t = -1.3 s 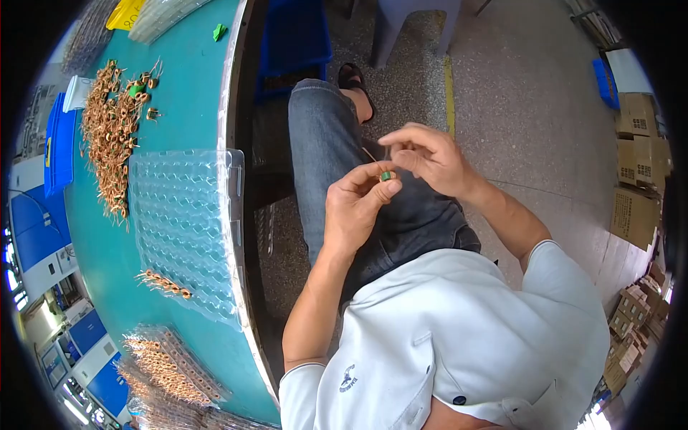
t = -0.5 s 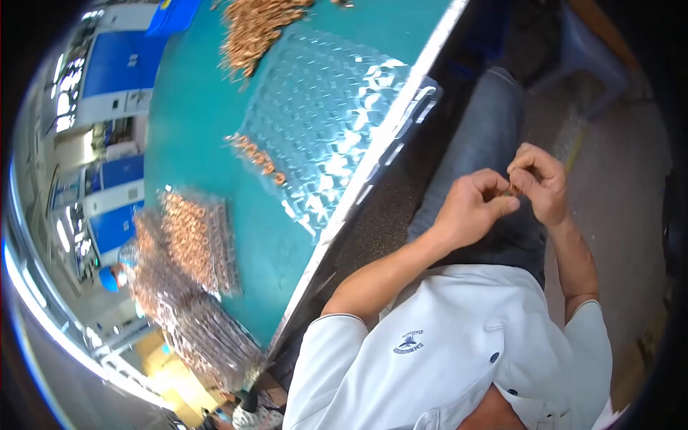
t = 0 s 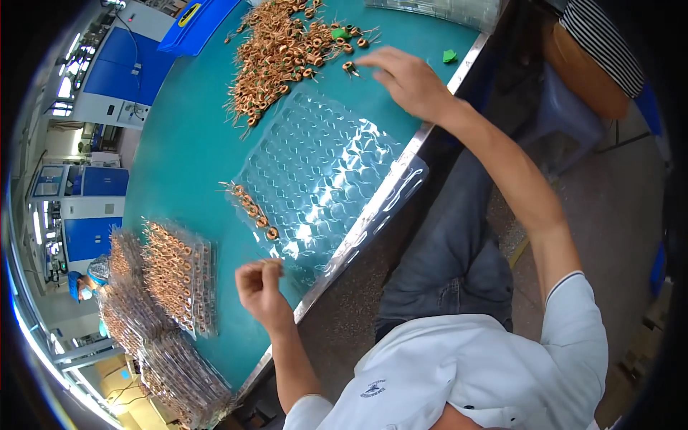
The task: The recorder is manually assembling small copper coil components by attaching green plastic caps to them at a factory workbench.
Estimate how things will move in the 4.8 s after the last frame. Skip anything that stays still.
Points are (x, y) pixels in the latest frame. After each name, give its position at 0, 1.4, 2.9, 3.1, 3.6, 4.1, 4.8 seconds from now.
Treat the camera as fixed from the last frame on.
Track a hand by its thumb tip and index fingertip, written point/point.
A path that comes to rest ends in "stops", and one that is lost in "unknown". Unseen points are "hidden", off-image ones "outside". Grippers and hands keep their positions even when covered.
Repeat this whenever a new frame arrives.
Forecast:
copper coil with green cap: (276, 264) (288, 244) stops
copper coil with green cap: (348, 67) (465, 239) (495, 230) (495, 236) (496, 241) (503, 241) (482, 258)
left hand: (272, 264)/(264, 268) (457, 241)/(460, 240) (484, 239)/(482, 214) (483, 234)/(481, 224) (483, 236)/(485, 230) (485, 229)/(474, 210) (486, 266)/(486, 254)
right hand: (378, 73)/(360, 61) (466, 256)/(467, 235) (507, 222)/(493, 209) (504, 224)/(488, 223) (492, 248)/(491, 238) (495, 248)/(503, 236) (486, 247)/(483, 237)

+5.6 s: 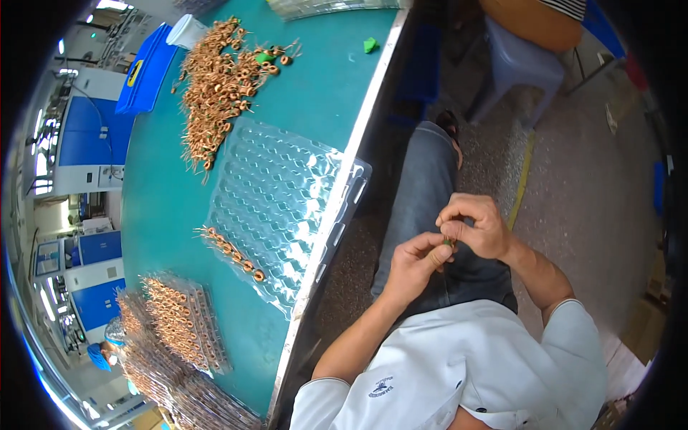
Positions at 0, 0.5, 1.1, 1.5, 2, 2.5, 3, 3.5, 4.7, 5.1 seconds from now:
copper coil with green cap: (448, 243) (291, 284) (202, 217) (208, 218) (216, 219) stops
copper coil with green cap: (273, 70) (273, 70) (276, 66) (341, 116) (402, 195) (429, 208) (437, 206) (440, 205) (442, 213) (442, 216)
left hand: (450, 247)/(453, 243) (288, 286)/(271, 270) (197, 216)/(197, 214) (240, 195)/(217, 173) (378, 198)/(375, 194) (392, 189)/(394, 193) (413, 206)/(411, 205) (422, 191)/(426, 199) (422, 212)/(425, 210) (427, 210)/(422, 207)
right hand: (446, 226)/(447, 223) (302, 110)/(299, 103) (273, 65)/(270, 61) (342, 110)/(335, 111) (405, 195)/(398, 183) (430, 211)/(425, 202) (441, 209)/(437, 201) (443, 206)/(441, 200) (442, 225)/(439, 213) (442, 228)/(444, 215)

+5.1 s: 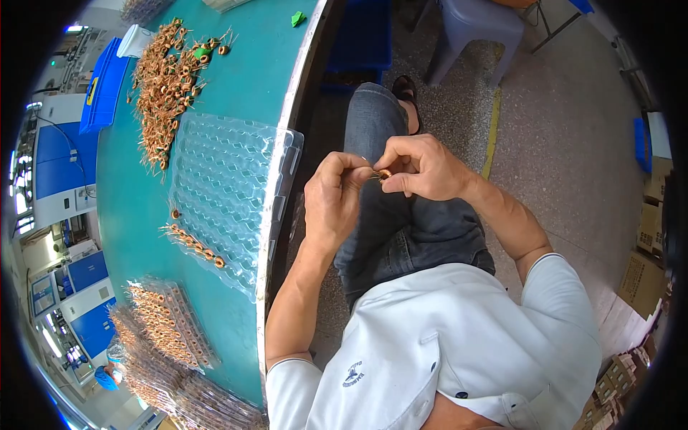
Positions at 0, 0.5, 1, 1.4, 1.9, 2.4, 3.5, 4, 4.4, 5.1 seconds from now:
copper coil with green cap: (384, 175) (385, 176) (386, 168) (382, 175) (380, 203) (384, 216) (378, 192) (382, 203) (376, 198) (386, 196)
left hand: (365, 171)/(360, 168) (368, 175)/(370, 171) (367, 173)/(366, 168) (382, 178)/(380, 159) (384, 210)/(384, 196) (392, 218)/(388, 215) (351, 197)/(362, 181) (360, 204)/(367, 197) (348, 198)/(349, 186) (361, 216)/(372, 204)
right hand: (383, 187)/(385, 173) (386, 191)/(380, 174) (385, 179)/(384, 166) (383, 182)/(381, 167) (377, 186)/(370, 180) (374, 199)/(376, 195) (379, 191)/(374, 184) (382, 198)/(377, 195) (378, 195)/(374, 191) (387, 195)/(384, 191)

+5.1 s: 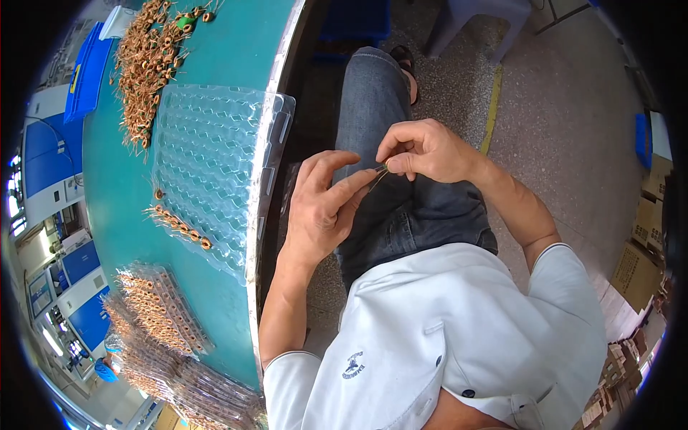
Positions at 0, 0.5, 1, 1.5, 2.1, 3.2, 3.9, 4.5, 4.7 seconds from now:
copper coil with green cap: (387, 167) (386, 154) (346, 160) (220, 261) (221, 248) (209, 266) stops
copper coil with green cap: (175, 62) (175, 62) (175, 62) (175, 62) (174, 63) (226, 88) (322, 150) (353, 157) (356, 157)
left hand: (359, 189)/(372, 175) (341, 172)/(330, 151) (344, 172)/(337, 156) (210, 267)/(190, 272) (202, 258)/(195, 257) (217, 182)/(187, 164) (311, 166)/(316, 162) (346, 176)/(349, 170) (344, 178)/(345, 167)
right hand: (389, 166)/(385, 162) (389, 152)/(382, 147) (346, 169)/(340, 154) (200, 101)/(189, 94) (201, 55)/(195, 62) (218, 94)/(210, 94) (324, 154)/(308, 142) (356, 164)/(341, 155) (356, 163)/(342, 156)

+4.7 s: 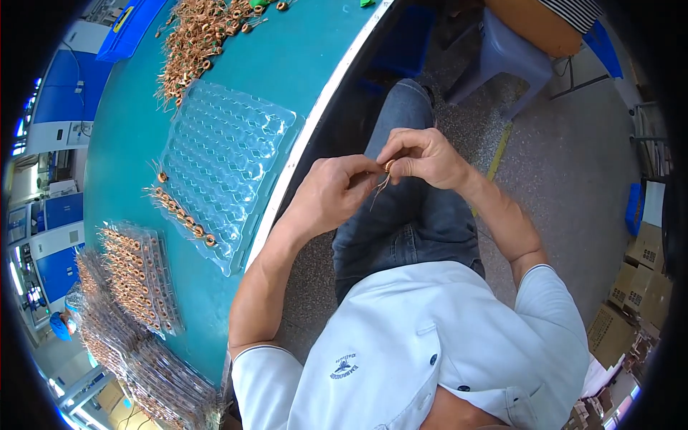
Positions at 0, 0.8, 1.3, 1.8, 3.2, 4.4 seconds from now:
copper coil with green cap: (389, 167) (396, 169) (398, 193) (397, 195) (402, 177) (401, 188)
left hand: (377, 181)/(378, 173) (381, 183)/(382, 168) (386, 194)/(398, 180) (386, 205)/(399, 186) (387, 185)/(381, 171) (388, 194)/(382, 198)
right hand: (389, 171)/(378, 162) (400, 169)/(390, 157) (399, 197)/(396, 174) (398, 198)/(395, 179) (401, 165)/(405, 184) (399, 199)/(401, 189)

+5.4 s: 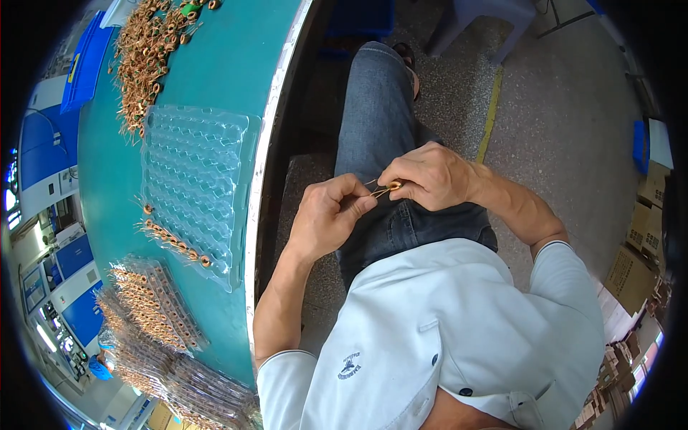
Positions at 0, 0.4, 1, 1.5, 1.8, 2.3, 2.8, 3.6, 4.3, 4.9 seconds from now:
copper coil with green cap: (394, 185) (396, 149) (392, 154) (395, 160) (398, 156) (390, 162) (381, 178) (381, 178) (384, 195) (398, 199)
left hand: (372, 200)/(365, 200) (354, 170)/(343, 152) (372, 159)/(361, 145) (375, 163)/(367, 164) (371, 155)/(364, 161) (390, 174)/(382, 153) (382, 183)/(377, 170) (379, 183)/(375, 173) (384, 198)/(387, 188) (397, 206)/(405, 196)
right hand: (392, 197)/(391, 181) (395, 141)/(385, 147) (390, 160)/(386, 155) (392, 169)/(390, 157) (392, 163)/(392, 155) (385, 172)/(386, 151) (386, 174)/(383, 175) (386, 174)/(377, 176) (370, 169)/(360, 174) (405, 182)/(395, 182)

